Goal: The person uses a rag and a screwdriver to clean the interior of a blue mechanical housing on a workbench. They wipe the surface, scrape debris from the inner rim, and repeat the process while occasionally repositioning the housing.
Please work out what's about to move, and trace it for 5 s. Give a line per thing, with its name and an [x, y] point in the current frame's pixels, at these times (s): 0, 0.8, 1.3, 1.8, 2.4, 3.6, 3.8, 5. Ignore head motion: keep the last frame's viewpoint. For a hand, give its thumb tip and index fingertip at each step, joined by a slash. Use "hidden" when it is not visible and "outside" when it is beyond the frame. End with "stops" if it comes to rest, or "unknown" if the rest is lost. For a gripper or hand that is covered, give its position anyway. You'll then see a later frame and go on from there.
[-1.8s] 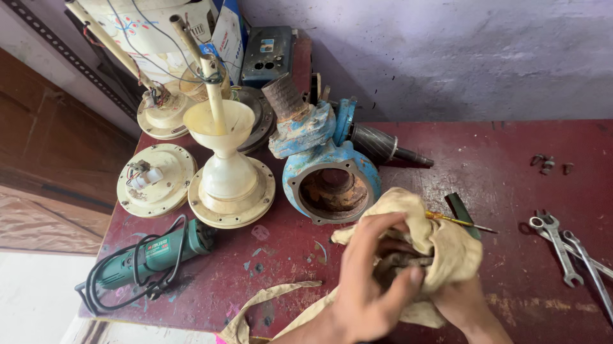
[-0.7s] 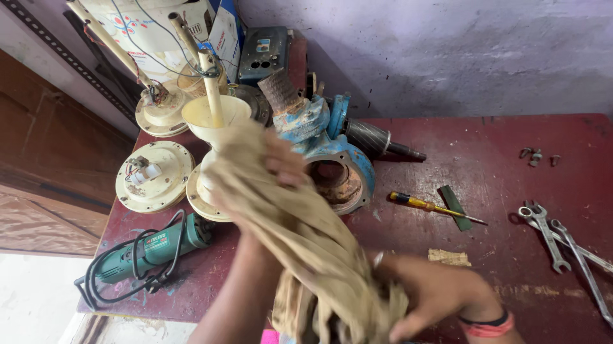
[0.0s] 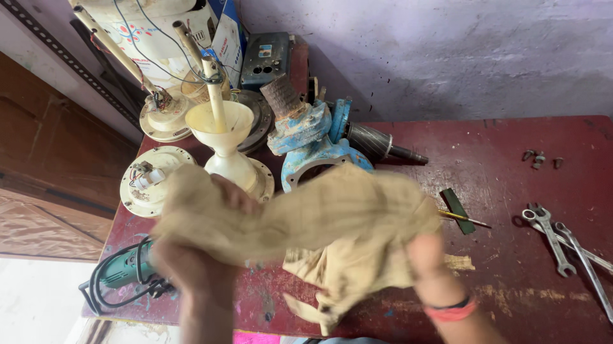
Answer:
beige stained rag: [321, 229] [403, 264] [411, 277] [409, 262] [402, 253] [393, 274] [359, 274] [275, 330]
yellow-handled screwdriver: [450, 215] [450, 215] [448, 205] [453, 167] [297, 185] [257, 215] [256, 217] [211, 216]
dark green sandpaper strip: [457, 210] [457, 210] [457, 210] [469, 172] [313, 185] [274, 207] [275, 208] [232, 201]
left hand: [187, 184]/[218, 181] [390, 281]/[370, 272] [438, 212]/[449, 175] [444, 182]/[445, 175] [293, 202]/[295, 198] [263, 221]/[268, 225] [263, 223]/[269, 226] [215, 223]/[221, 227]
right hand: [407, 204]/[404, 177] [407, 275]/[416, 256] [406, 269]/[433, 275] [419, 249]/[430, 230] [402, 225]/[383, 205] [386, 265]/[398, 250] [354, 287]/[361, 273] [262, 335]/[244, 328]

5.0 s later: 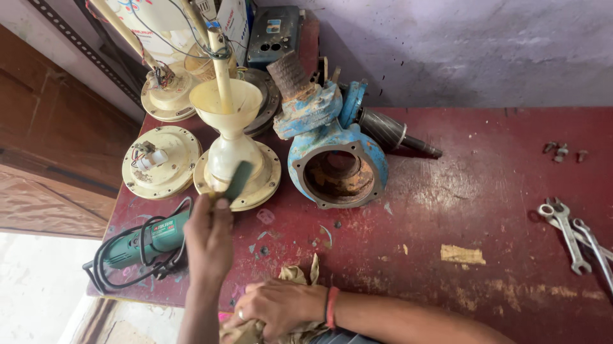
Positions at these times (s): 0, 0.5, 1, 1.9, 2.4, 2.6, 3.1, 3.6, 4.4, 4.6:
beige stained rag: [278, 315] [324, 278] stops
yellow-handled screwdriver: [213, 196] [266, 231] [337, 216] [465, 212] [416, 225] [400, 217] [379, 218] [372, 232] [374, 244] [365, 238]
dark green sandpaper strip: [237, 182] [284, 229] [346, 227] [376, 233] stops
left hand: [218, 203]/[225, 208] [266, 236]/[266, 231] [329, 227]/[325, 228] [307, 185]/[298, 178] [318, 170]/[309, 155] [324, 172]/[314, 156] [322, 170]/[312, 154] [289, 158]/[308, 152] stops
right hand: [264, 318]/[246, 309] [373, 211]/[370, 200] [353, 218]/[349, 188] [439, 212]/[435, 206] [364, 202]/[363, 199] [352, 198]/[351, 197] [338, 201]/[339, 200] [337, 206]/[339, 202] stops

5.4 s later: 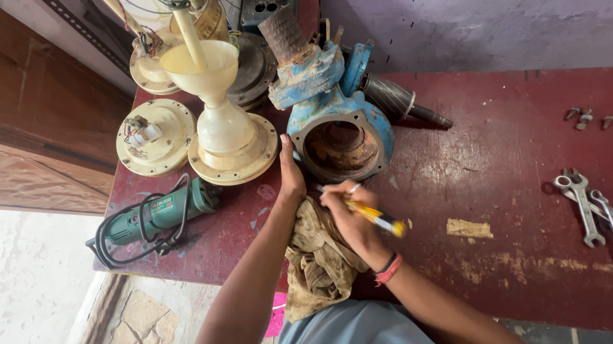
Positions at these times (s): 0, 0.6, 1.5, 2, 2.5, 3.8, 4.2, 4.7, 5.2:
yellow-handled screwdriver: [369, 213] [359, 208] [367, 204] [370, 211] [368, 198] [365, 209] [363, 208] [366, 201] [368, 200]
left hand: [280, 135]/[300, 127] [280, 137]/[301, 130] [281, 136]/[303, 130] [281, 135]/[300, 128] [281, 135]/[301, 128] [282, 135]/[304, 132] [283, 135]/[304, 130] [286, 147]/[289, 137] [310, 55]/[282, 41]
right hand: [324, 190]/[323, 188] [324, 181]/[326, 176] [328, 180]/[328, 177] [329, 177]/[329, 174] [328, 173]/[328, 172] stops

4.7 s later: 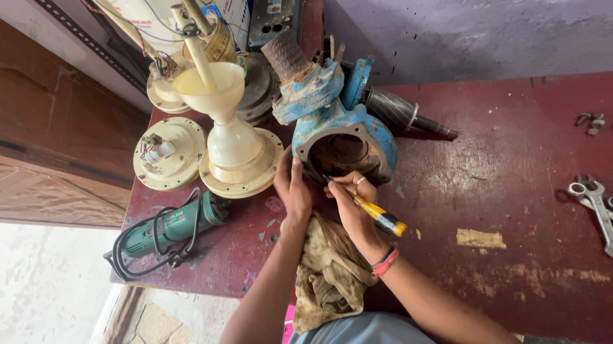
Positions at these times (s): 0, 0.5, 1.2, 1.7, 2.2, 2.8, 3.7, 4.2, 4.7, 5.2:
yellow-handled screwdriver: [372, 210] [374, 210] [370, 221] [396, 228] [370, 226] [386, 222] [394, 217] [404, 230] [437, 267] [441, 263]
blue rusty pump housing: [340, 134] [342, 131] [342, 130] [342, 129] [338, 132] [335, 132] [334, 129] [345, 129] [382, 139] [377, 121]
left hand: [292, 158]/[296, 149] [312, 70]/[286, 58] [310, 68]/[297, 67] [316, 76]/[296, 69] [315, 77]/[295, 72] [310, 119]/[272, 89] [277, 74]/[284, 70] [337, 81]/[312, 31] [424, 95]/[400, 38] [416, 54]/[393, 16]
right hand: [332, 182]/[332, 181] [333, 180]/[333, 180] [332, 181]/[331, 182] [354, 194]/[357, 190] [344, 193]/[347, 190] [349, 198]/[351, 189] [357, 192]/[355, 187] [367, 201]/[367, 194] [396, 228]/[396, 222] [400, 223]/[400, 216]

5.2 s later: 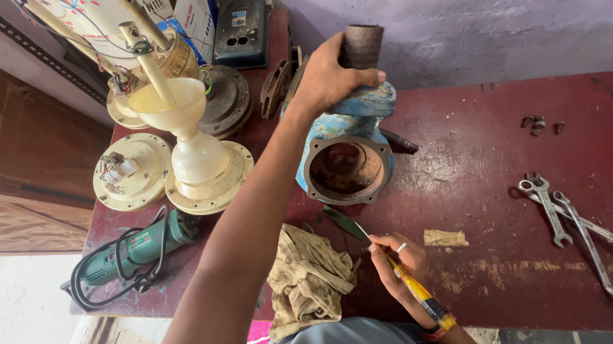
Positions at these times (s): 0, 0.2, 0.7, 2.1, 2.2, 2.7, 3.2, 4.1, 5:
yellow-handled screwdriver: [412, 284] [412, 278] [401, 243] [398, 232] [395, 233] [389, 242] [400, 236] [380, 232] [371, 234]
left hand: [383, 79]/[361, 41] [378, 80]/[360, 46] [370, 73]/[350, 47] [293, 177]/[295, 174] [292, 176]/[295, 174] [294, 176]/[292, 190] [294, 174]/[291, 192] [280, 132]/[282, 123] [295, 147]/[294, 138]
right hand: [373, 244]/[372, 236] [371, 238]/[370, 231] [357, 216]/[361, 212] [371, 220]/[359, 207] [369, 222]/[357, 208] [366, 226]/[355, 211] [374, 224]/[360, 209] [359, 218]/[347, 207] [358, 219]/[347, 214]

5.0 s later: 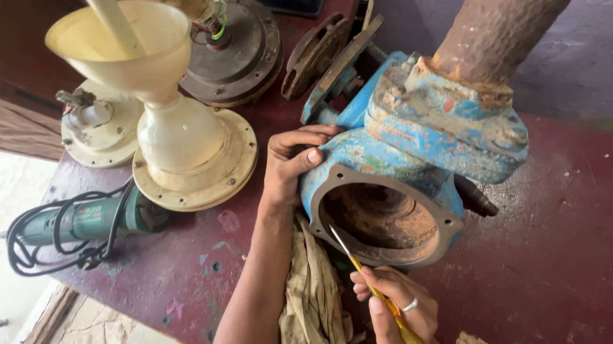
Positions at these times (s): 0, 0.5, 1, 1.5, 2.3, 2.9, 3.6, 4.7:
yellow-handled screwdriver: [395, 315] [400, 334] outside [418, 320] [414, 271] [409, 314] [390, 330] [400, 325]
left hand: [322, 154]/[324, 137] [327, 139]/[326, 145] [321, 190]/[304, 192] [317, 196]/[295, 201] [317, 191]/[291, 199] stops
right hand: [381, 285]/[367, 266] [378, 293]/[369, 268] [377, 310]/[370, 283] [383, 290]/[372, 264] [367, 254]/[368, 245] [366, 265]/[364, 253] [360, 283]/[362, 277] [362, 292]/[367, 268]

